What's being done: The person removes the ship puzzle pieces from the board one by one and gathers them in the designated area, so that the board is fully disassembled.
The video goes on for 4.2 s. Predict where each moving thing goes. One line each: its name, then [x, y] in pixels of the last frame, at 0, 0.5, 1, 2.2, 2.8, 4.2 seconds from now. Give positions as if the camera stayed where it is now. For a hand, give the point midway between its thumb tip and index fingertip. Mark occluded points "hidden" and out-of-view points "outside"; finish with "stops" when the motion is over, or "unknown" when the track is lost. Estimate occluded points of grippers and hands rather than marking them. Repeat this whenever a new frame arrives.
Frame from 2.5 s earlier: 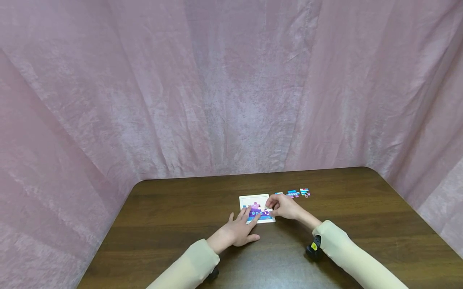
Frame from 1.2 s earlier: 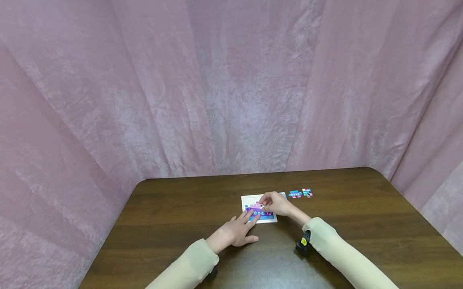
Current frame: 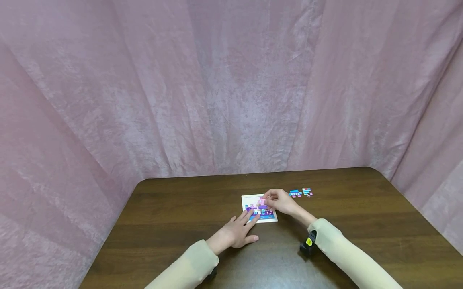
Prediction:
pink and purple puzzle piece: hidden [269, 204] [273, 202] [288, 201] [294, 203] [298, 206]

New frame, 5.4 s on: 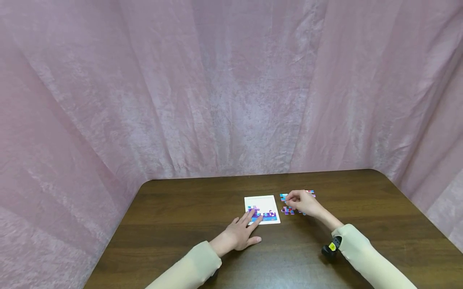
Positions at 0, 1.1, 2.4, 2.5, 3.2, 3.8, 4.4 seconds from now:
right hand: [284, 202] [269, 212] [264, 210] [262, 209] [255, 207] [255, 200] unknown

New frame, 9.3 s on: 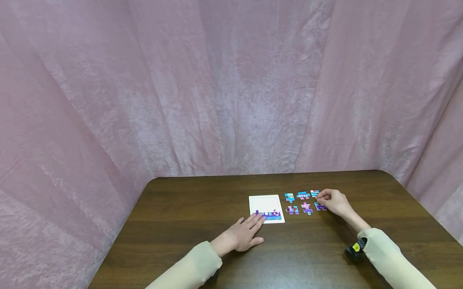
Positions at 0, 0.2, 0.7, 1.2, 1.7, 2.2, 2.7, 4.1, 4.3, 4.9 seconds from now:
blue corner puzzle piece with lifebuoy: [276, 215] [276, 215] [276, 215] [277, 214] [277, 214] [277, 214] [278, 212] [288, 215] [289, 215] [293, 217]
right hand: [314, 200] [304, 199] [281, 206] [273, 214] [274, 213] [274, 209] [276, 207] [284, 208] [285, 209] [288, 210]

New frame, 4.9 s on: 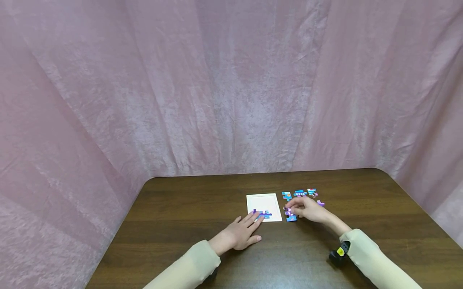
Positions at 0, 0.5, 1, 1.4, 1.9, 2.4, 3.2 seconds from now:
blue corner puzzle piece with lifebuoy: [291, 215] [295, 217] [296, 219] [294, 221] stops
right hand: [285, 209] [289, 210] [291, 215] [290, 219] [284, 215] [277, 215] [270, 215]

